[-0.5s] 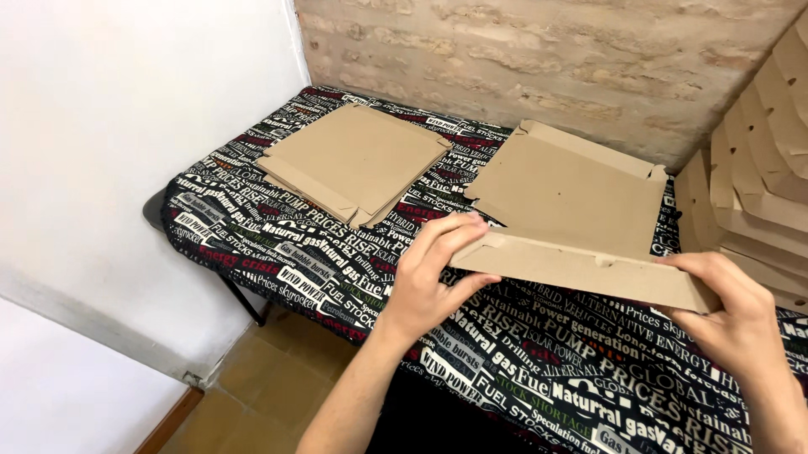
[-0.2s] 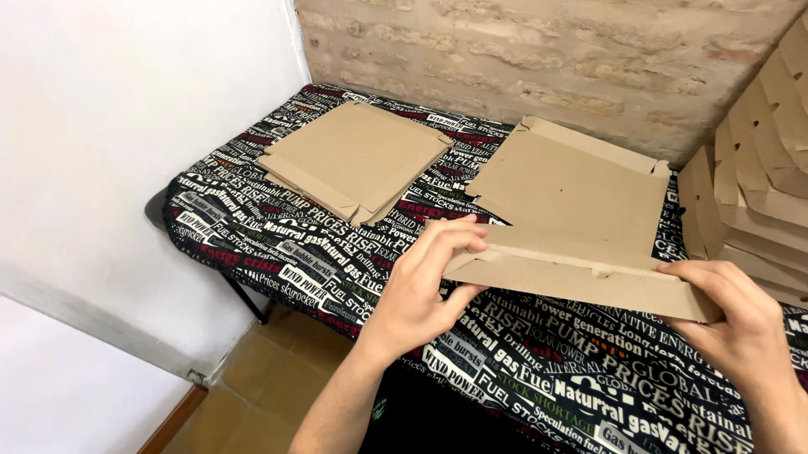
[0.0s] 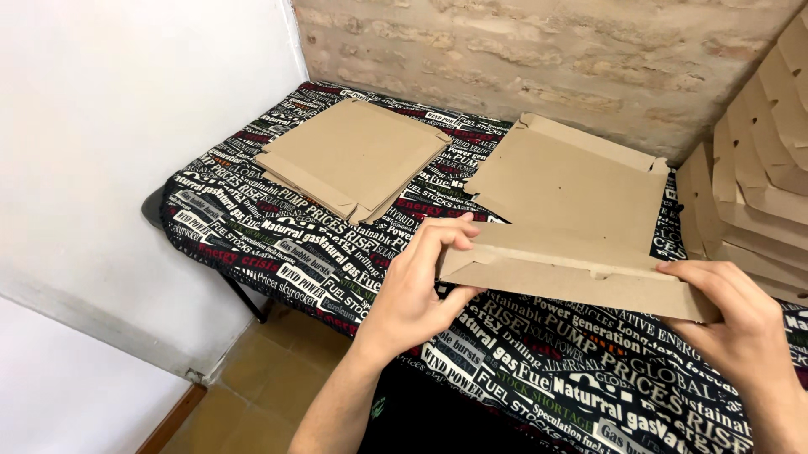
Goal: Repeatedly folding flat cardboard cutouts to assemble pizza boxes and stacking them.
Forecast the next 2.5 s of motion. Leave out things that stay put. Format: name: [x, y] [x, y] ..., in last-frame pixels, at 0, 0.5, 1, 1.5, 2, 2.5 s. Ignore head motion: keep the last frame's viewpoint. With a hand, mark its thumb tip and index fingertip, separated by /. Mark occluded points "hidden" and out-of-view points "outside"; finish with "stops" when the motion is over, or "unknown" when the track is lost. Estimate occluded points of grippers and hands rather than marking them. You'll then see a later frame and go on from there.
brown cardboard pizza box: [577, 269] [576, 269] [553, 239] [493, 131] [559, 171] [626, 139]
left hand: [480, 286]/[465, 252] [480, 278]/[455, 236] [443, 228]/[416, 171] [398, 173]/[365, 170] [482, 234]/[453, 207] [521, 300]/[529, 304]
right hand: [655, 312]/[666, 269] [661, 310]/[673, 273] [643, 293]/[642, 284] [548, 316]/[584, 265] [601, 248]/[575, 234] [705, 218]/[693, 193]

